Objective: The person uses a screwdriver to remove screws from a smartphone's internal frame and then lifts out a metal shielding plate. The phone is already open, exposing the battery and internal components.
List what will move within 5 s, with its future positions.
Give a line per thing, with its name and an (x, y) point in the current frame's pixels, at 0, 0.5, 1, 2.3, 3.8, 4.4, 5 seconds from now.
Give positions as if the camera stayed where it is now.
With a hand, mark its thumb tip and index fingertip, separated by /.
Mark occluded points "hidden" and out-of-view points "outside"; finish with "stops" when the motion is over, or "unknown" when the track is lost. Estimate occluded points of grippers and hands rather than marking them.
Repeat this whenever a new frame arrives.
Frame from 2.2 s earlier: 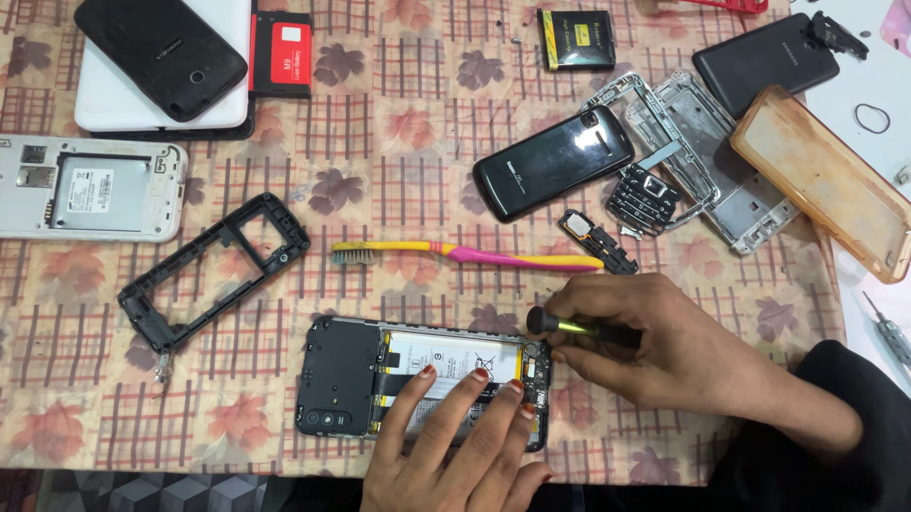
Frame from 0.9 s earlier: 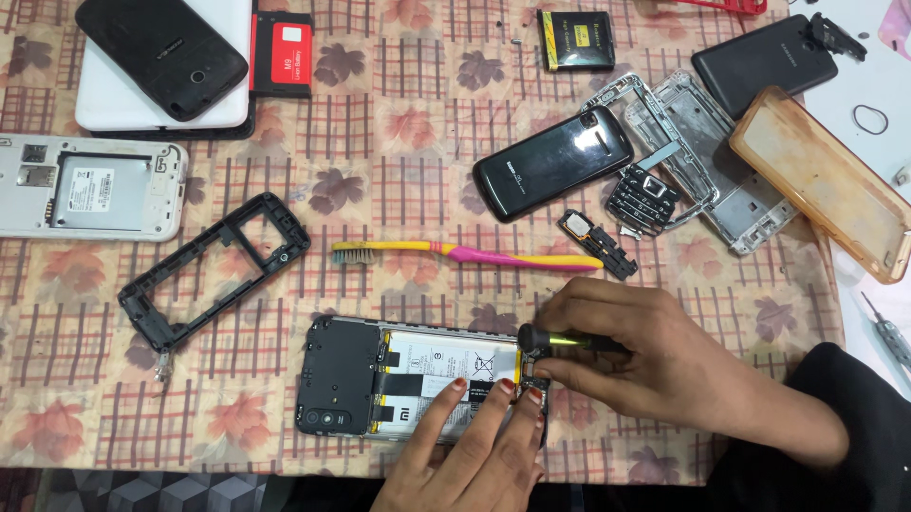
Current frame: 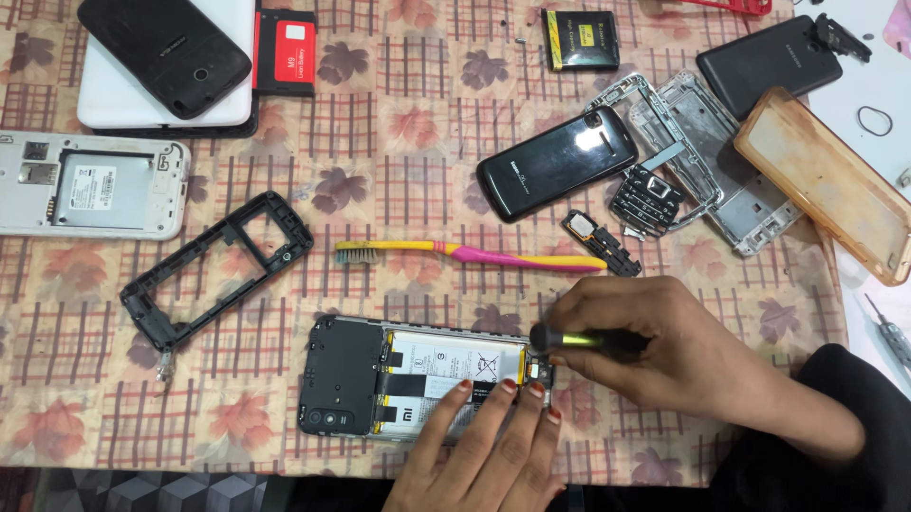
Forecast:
black and green precision screwdriver: (584, 341) (582, 337) (578, 334) (578, 324) (623, 401) (615, 404) (595, 421)
left hand: (559, 476)/(542, 414) (570, 485)/(537, 402) (567, 488)/(527, 400) (592, 489)/(543, 427) (542, 450)/(499, 368) (549, 459)/(509, 371) (552, 454)/(510, 369)
right hand: (566, 366)/(550, 336) (564, 364)/(551, 327) (565, 370)/(546, 324) (567, 344)/(545, 317) (576, 399)/(551, 372) (572, 398)/(545, 365) (568, 410)/(543, 365)

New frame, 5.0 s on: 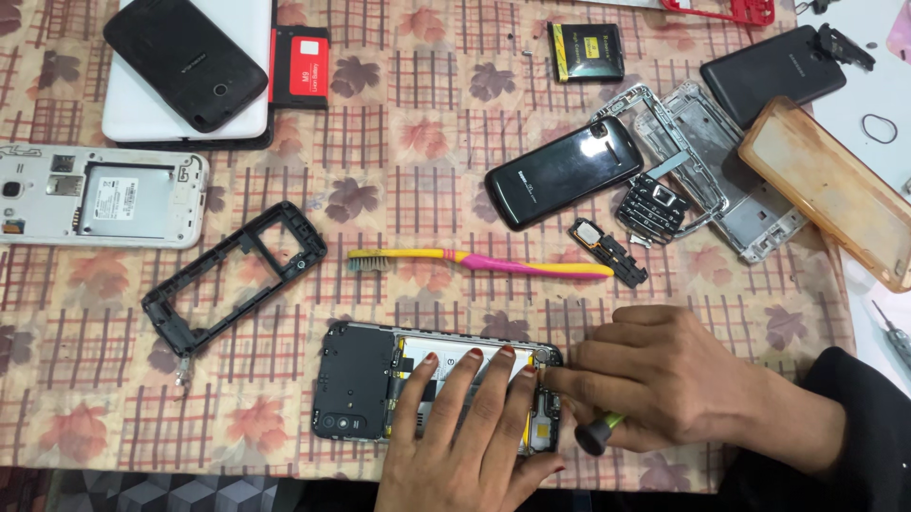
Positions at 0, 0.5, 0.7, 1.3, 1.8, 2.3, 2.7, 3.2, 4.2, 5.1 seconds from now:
black and green precision screwdriver: (605, 425) (605, 422) (615, 448) (652, 338) (643, 399) (625, 472) (622, 471) (616, 471) (618, 478) (672, 422)
left hand: (562, 459)/(520, 373) (564, 460)/(521, 369) (565, 463)/(523, 368) (572, 475)/(535, 370) (572, 472)/(528, 372) (570, 474)/(545, 372) (571, 466)/(540, 370) (564, 459)/(528, 371) (567, 445)/(529, 388) (561, 450)/(534, 375)
right hand: (578, 415)/(553, 370) (581, 408)/(560, 372) (576, 408)/(555, 375) (657, 352)/(602, 330) (619, 406)/(581, 380) (610, 469)/(556, 414) (606, 464)/(561, 415) (596, 450)/(556, 411) (610, 478)/(561, 431) (675, 432)/(604, 414)

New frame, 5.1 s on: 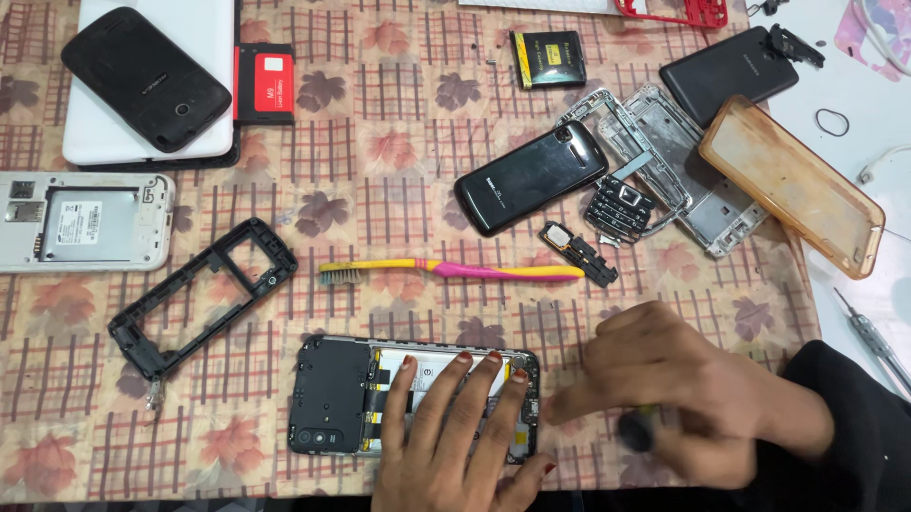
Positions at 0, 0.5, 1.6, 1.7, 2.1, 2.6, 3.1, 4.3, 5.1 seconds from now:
black and green precision screwdriver: (643, 422) (648, 325) (662, 294) (658, 298) (667, 303) (651, 340) (632, 380) (638, 339) (646, 345)
left hand: (542, 455)/(512, 382) (559, 489)/(513, 384) (548, 467)/(518, 392) (548, 468)/(517, 391) (549, 469)/(518, 392) (548, 471)/(518, 394) (548, 466)/(508, 391) outside/(519, 465) outside/(424, 485)
right hand: (645, 433)/(579, 419) (635, 350)/(636, 302) (606, 320)/(701, 282) (609, 323)/(699, 281) (614, 331)/(654, 279) (619, 340)/(696, 320) (609, 420)/(592, 392) (602, 369)/(694, 299) (614, 374)/(721, 301)

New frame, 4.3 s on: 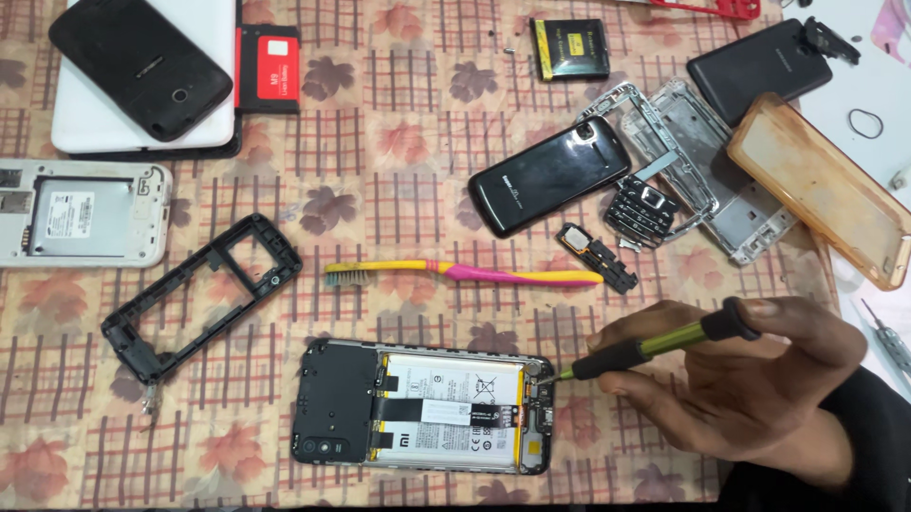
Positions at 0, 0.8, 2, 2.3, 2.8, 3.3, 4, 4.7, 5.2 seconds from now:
black and green precision screwdriver: (655, 347) (662, 353) (751, 266) (760, 251) (764, 257) (733, 270) (711, 281) (699, 284) (700, 287)
small black speaker cover plate: (596, 257) (596, 257) (596, 257) (606, 261) (618, 266) (571, 365) (523, 401) (532, 429) (531, 427)
left hand: outside/(525, 469) outside/(427, 486) (484, 346)/(491, 299) (586, 274)/(598, 252) (564, 255)/(571, 242) (551, 437)/(575, 354) (528, 471)/(534, 364) (535, 488)/(572, 338) (546, 492)/(567, 357)
right hand: (614, 376)/(719, 309) (626, 381)/(747, 313) (706, 275)/(850, 194) (709, 265)/(874, 175) (714, 273)/(873, 186) (689, 289)/(825, 199) (678, 300)/(754, 234) (661, 310)/(787, 224) (662, 314)/(798, 229)

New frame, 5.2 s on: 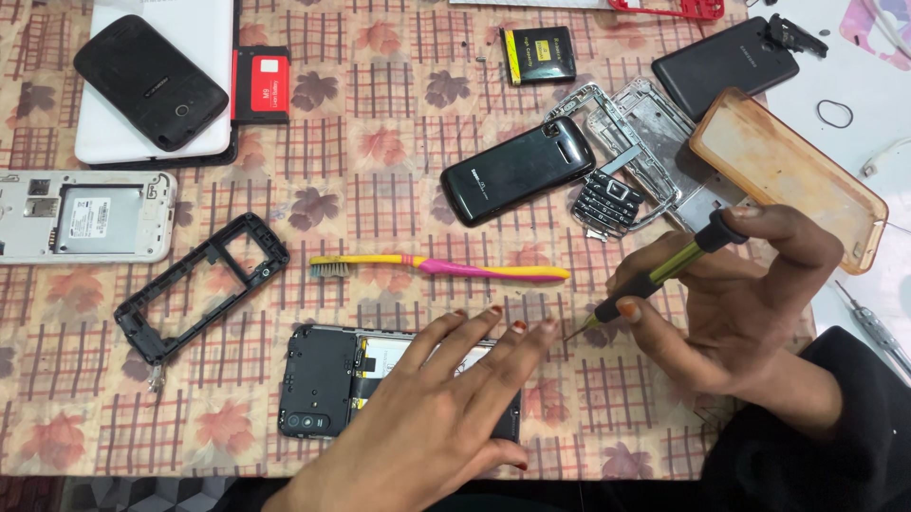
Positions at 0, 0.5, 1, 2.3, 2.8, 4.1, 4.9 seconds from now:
black and green precision screwdriver: (662, 272) (614, 308) (614, 315) (582, 329) (573, 372) (551, 352) (612, 259)
small black speaker cover plate: (505, 408) (496, 373) stops
left hand: (524, 473)/(539, 341) (534, 463)/(497, 400) (531, 455)/(504, 395) (532, 460)/(507, 395) (535, 458)/(512, 397) (509, 454)/(510, 453) (514, 446)/(511, 437)
right hand: (631, 300)/(743, 212) (583, 333)/(686, 260) (578, 342)/(675, 272) (576, 375)/(597, 311) (565, 393)/(572, 361) (571, 398)/(542, 377) (574, 306)/(665, 204)

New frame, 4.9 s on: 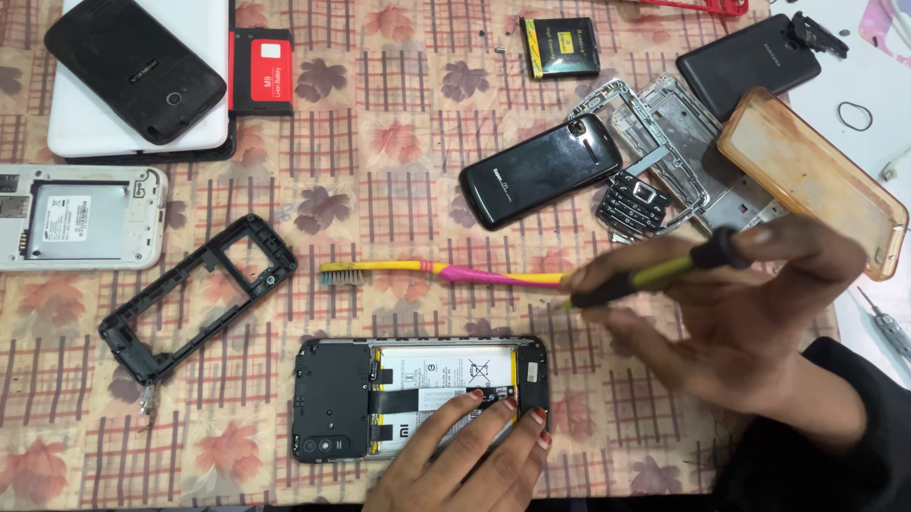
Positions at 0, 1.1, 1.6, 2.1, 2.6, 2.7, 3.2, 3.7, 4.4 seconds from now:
black and green precision screwdriver: (655, 273) (623, 333) (612, 340) (615, 346) (608, 396) (608, 396) (604, 416) (597, 409) (577, 412)
right hand: (606, 319)/(726, 218) (582, 378)/(692, 272) (570, 382)/(666, 289) (569, 385)/(655, 291) (595, 423)/(651, 393) (584, 424)/(650, 395) (665, 425)/(562, 389) (577, 440)/(566, 387) (623, 444)/(592, 417)

